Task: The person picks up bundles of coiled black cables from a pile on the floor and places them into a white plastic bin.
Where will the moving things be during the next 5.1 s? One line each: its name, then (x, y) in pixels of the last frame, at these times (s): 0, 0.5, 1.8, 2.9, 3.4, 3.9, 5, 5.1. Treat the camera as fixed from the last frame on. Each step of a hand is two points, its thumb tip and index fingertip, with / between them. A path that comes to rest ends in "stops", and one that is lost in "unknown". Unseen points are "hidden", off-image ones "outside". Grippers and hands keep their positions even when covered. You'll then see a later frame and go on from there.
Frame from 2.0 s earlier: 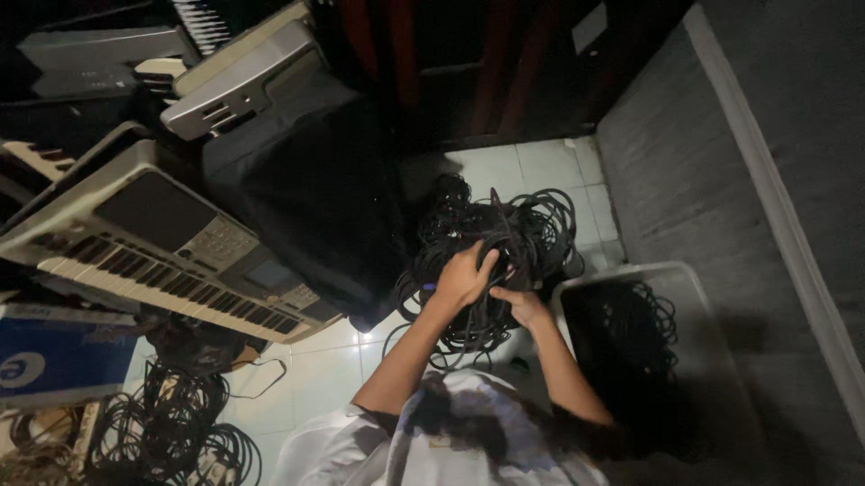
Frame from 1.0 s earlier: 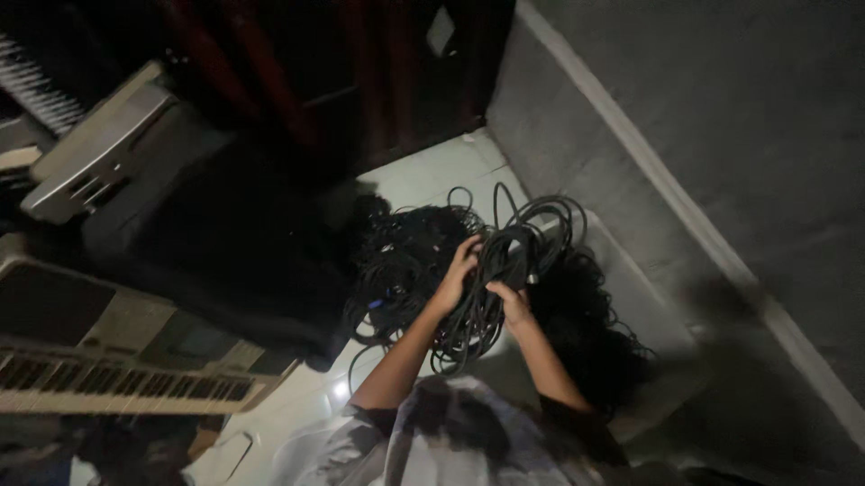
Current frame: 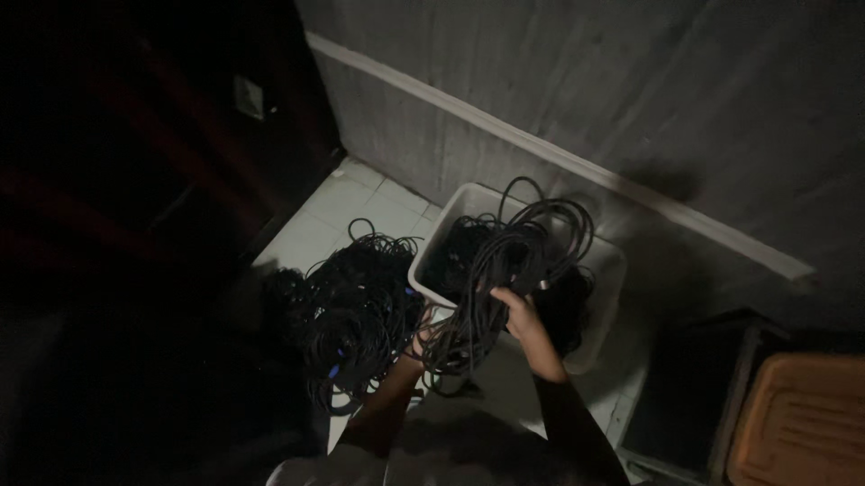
bundle of coiled black cables: (497, 286) (486, 314) (560, 311) (545, 311) (541, 320) (543, 313) (537, 322) (536, 323)
left hand: (431, 300)/(465, 312) (415, 284)/(458, 313) (552, 287)/(561, 283) (530, 295)/(531, 297) (525, 301)/(528, 302) (544, 310)/(545, 295) (526, 338)/(526, 315) (525, 338)/(525, 315)
right hand: (496, 290)/(487, 282) (488, 328)/(493, 327) (566, 316)/(594, 302) (550, 323)/(563, 308) (540, 328)/(555, 317) (533, 324)/(550, 314) (517, 345)/(545, 326) (519, 346)/(543, 328)

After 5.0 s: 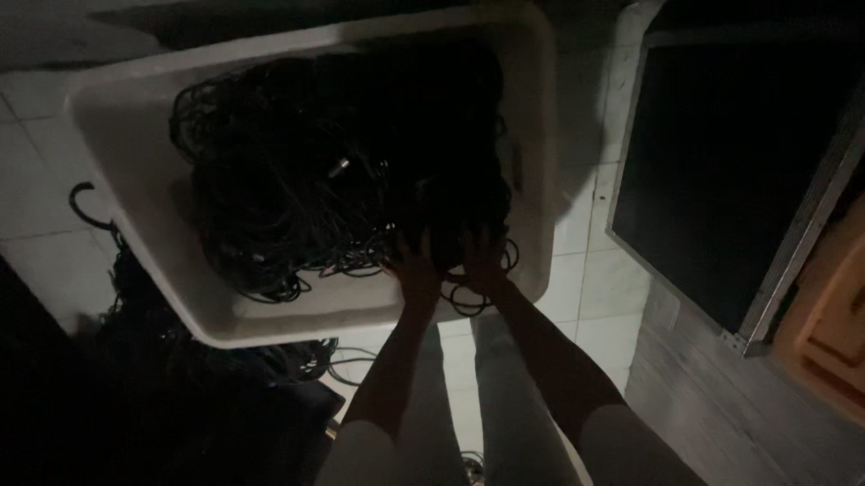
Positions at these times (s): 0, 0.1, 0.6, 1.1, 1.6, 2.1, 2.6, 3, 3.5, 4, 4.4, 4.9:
bundle of coiled black cables: (447, 223) (448, 223) (454, 228) (450, 232) (444, 226) (451, 231) (453, 239) (446, 236) (445, 235) (420, 242) stops
left hand: (446, 262)/(423, 229) (445, 258)/(423, 228) (456, 278)/(424, 229) (447, 283)/(423, 264) (440, 254)/(425, 261) (441, 258)/(424, 249) (444, 269)/(414, 247) (437, 250)/(380, 238) (427, 248)/(391, 232) (444, 305)/(415, 270) outside/(203, 444) unknown
right hand: (440, 280)/(463, 227) (446, 273)/(461, 225) (464, 266)/(470, 234) (469, 285)/(478, 282) (450, 258)/(457, 247) (455, 267)/(463, 242) (466, 270)/(517, 245) (470, 232)/(475, 230) (470, 242)/(475, 226) (453, 311)/(485, 248) outside/(336, 351) unknown

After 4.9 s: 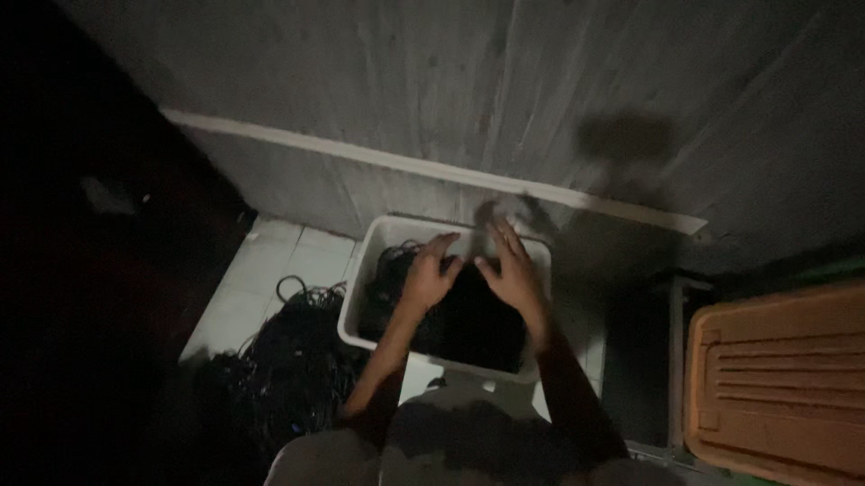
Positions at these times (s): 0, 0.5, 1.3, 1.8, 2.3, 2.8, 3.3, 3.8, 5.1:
left hand: (461, 258)/(456, 233) (422, 285)/(408, 260) (348, 388)/(316, 369) (345, 394)/(308, 383) (340, 380)/(304, 372) (347, 365)/(311, 359) (321, 367)/(287, 358) (307, 365)/(280, 358) (398, 386)/(375, 378)
right hand: (478, 260)/(491, 224) (454, 271)/(456, 236) (358, 355)/(338, 322) (348, 367)/(324, 338) (354, 341)/(330, 316) (355, 332)/(330, 309) (327, 338)/(306, 313) (315, 348)/(297, 329) (395, 368)/(386, 358)

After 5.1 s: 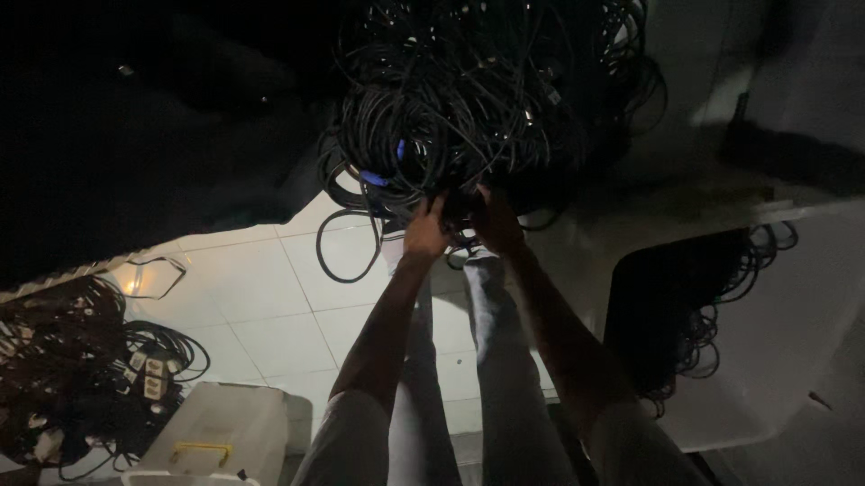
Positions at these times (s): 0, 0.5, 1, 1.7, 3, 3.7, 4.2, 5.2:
bundle of coiled black cables: (459, 203) (457, 213) (446, 223) (458, 251) outside outside outside outside
left hand: (451, 234)/(443, 189) (458, 244)/(443, 208) (469, 269)/(470, 261) (500, 305)/(497, 300) (414, 426)/(389, 373) (423, 400)/(457, 405) (436, 455)/(454, 476) outside
right hand: (474, 214)/(481, 185) (455, 221)/(459, 203) (462, 209)/(457, 200) (477, 225)/(470, 224) outside outside outside outside

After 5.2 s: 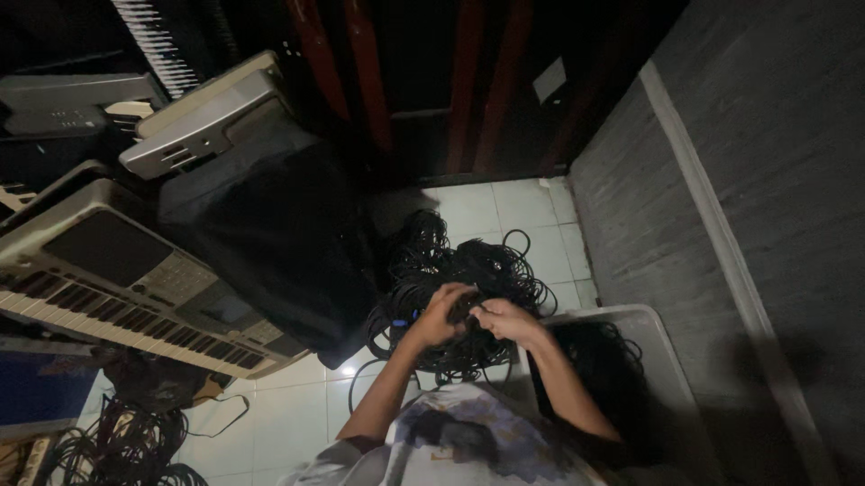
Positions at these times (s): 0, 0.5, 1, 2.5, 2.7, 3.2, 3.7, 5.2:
bundle of coiled black cables: (466, 321) (473, 331) (479, 323) (477, 289) (477, 289) (461, 301) (479, 291) (480, 299)
left hand: (462, 326)/(469, 291) (467, 330)/(466, 321) (461, 346)/(451, 329) (440, 265)/(457, 284) (442, 275)/(454, 294) (436, 283)/(449, 294) (472, 286)/(482, 281) (457, 311)/(484, 324)
right hand: (474, 311)/(479, 320) (472, 318)/(469, 317) (487, 306)/(483, 304) (488, 319)/(484, 286) (497, 300)/(500, 278) (488, 312)/(480, 321) (467, 325)/(470, 295) (505, 261)/(492, 281)

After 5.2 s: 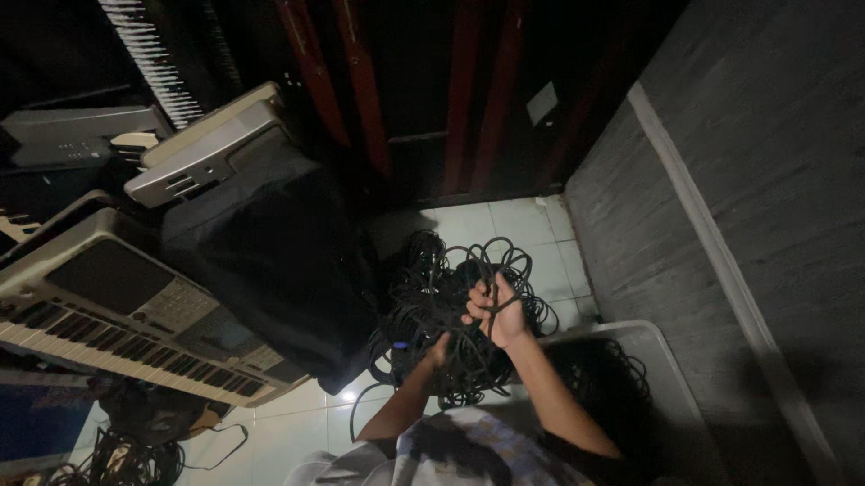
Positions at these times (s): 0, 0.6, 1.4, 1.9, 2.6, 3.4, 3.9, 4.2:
bundle of coiled black cables: (476, 311) (470, 310) (472, 311) (456, 314) (475, 312) (470, 320) (463, 318) (461, 314)
left hand: (453, 323)/(480, 336) (450, 328)/(425, 325) (439, 325)/(471, 350) (426, 311)/(431, 316) (484, 310)/(487, 313) (464, 294)/(458, 283) (446, 309)/(429, 296) (477, 323)/(472, 312)
right hand: (499, 272)/(487, 292) (501, 280)/(492, 296) (504, 274)/(496, 290) (501, 294)/(502, 303) (487, 295)/(488, 298) (482, 304)/(483, 314) (488, 307)/(481, 315) (481, 312)/(475, 321)

